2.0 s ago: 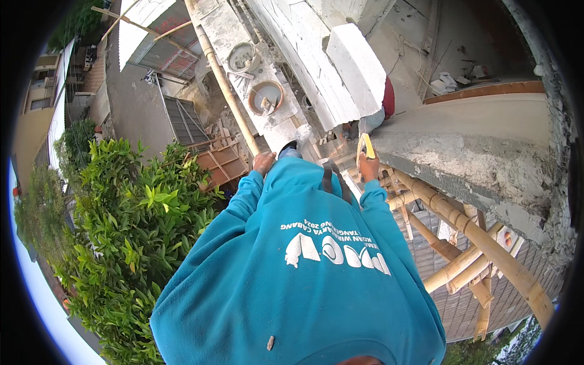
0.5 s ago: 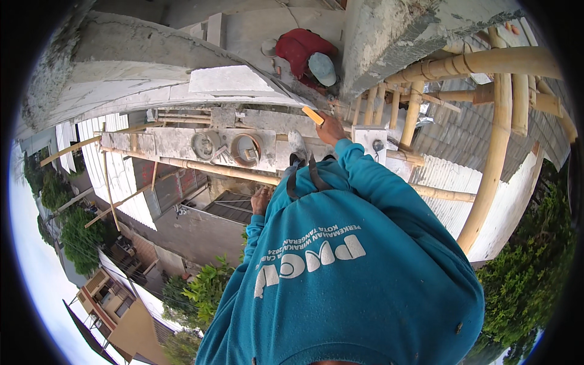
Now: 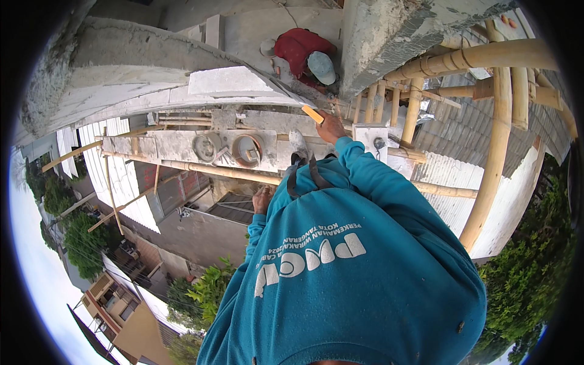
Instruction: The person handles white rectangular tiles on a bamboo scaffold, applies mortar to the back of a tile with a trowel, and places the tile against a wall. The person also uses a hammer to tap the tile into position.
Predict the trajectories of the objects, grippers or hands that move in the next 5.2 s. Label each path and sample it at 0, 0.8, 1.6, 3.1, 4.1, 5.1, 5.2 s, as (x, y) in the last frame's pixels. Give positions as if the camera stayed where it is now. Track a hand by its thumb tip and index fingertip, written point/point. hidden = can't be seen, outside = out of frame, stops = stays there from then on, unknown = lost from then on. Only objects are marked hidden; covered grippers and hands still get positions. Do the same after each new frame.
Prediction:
hand saw with orange handle: (294, 98) (294, 97) (294, 97) (294, 97) (294, 98) (313, 120) (314, 122)
left hand: (271, 187)/(268, 185) (270, 187)/(266, 184) (270, 187)/(267, 185) (270, 187)/(267, 183) (267, 186)/(264, 183) (216, 81)/(216, 87) (217, 81)/(218, 87)
right hand: (316, 124)/(317, 111) (314, 124)/(317, 111) (316, 125)/(316, 111) (316, 124)/(316, 112) (316, 125)/(315, 111) (340, 167)/(340, 148) (340, 168)/(340, 148)

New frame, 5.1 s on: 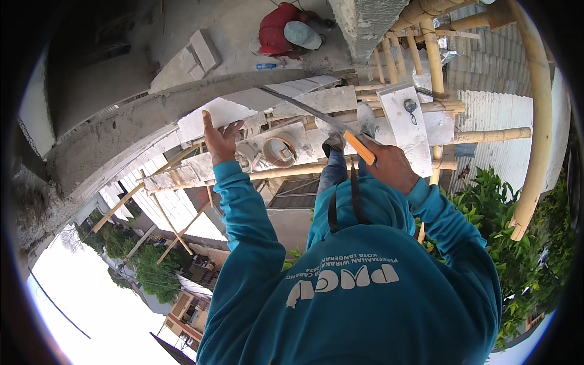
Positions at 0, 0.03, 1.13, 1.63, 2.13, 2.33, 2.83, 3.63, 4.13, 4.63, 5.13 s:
hand saw with orange handle: (321, 116) (323, 117) (302, 99) (283, 90) (283, 89) (313, 108) (308, 101) (322, 112) (314, 103) (296, 93) (290, 90)
left hand: (204, 113)/(212, 113) (205, 113)/(213, 112) (206, 109)/(215, 104) (208, 109)/(218, 105) (207, 106)/(216, 102) (206, 111)/(216, 106) (206, 111)/(215, 106) (205, 113)/(211, 109) (206, 112)/(214, 107) (205, 110)/(212, 106) (205, 107)/(213, 102)
right hand: (368, 161)/(362, 137) (368, 161)/(362, 138) (342, 138)/(337, 122) (323, 124)/(321, 116) (321, 122)/(316, 109) (353, 145)/(349, 134) (346, 138)/(340, 124) (357, 148)/(350, 129) (350, 141)/(345, 126) (334, 130)/(330, 113) (329, 120)/(321, 106)

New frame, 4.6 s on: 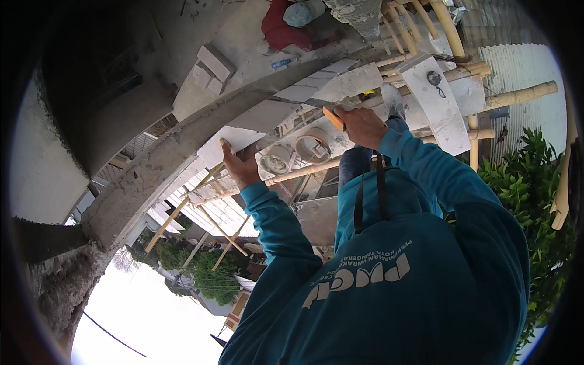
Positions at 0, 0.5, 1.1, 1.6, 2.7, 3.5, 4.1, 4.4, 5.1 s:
hand saw with orange handle: (305, 102) (298, 101) (304, 104) (324, 109) (304, 90) (306, 99) (303, 100) (302, 97) (322, 105)
right hand: (354, 132)/(346, 115) (347, 122)/(335, 108) (355, 127)/(344, 113) (369, 137)/(358, 118) (348, 88)/(341, 78) (362, 122)/(350, 105) (355, 125)/(344, 107) (354, 122)/(344, 109) (368, 136)/(358, 119)

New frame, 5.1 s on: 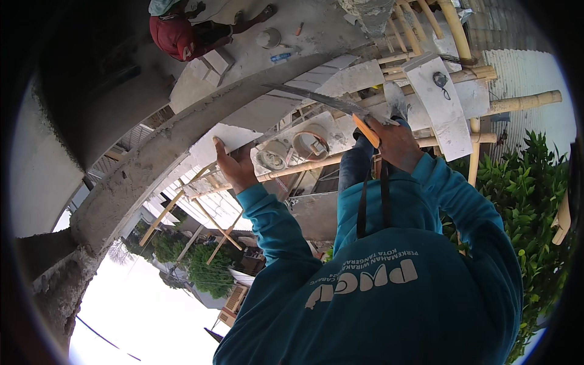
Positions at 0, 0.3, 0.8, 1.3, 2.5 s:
hand saw with orange handle: (327, 100) (299, 87) (307, 91) (322, 95) (306, 91)
right hand: (373, 137)/(364, 118) (347, 119)/(339, 104) (355, 120)/(346, 106) (369, 125)/(359, 108) (350, 110)/(339, 96)

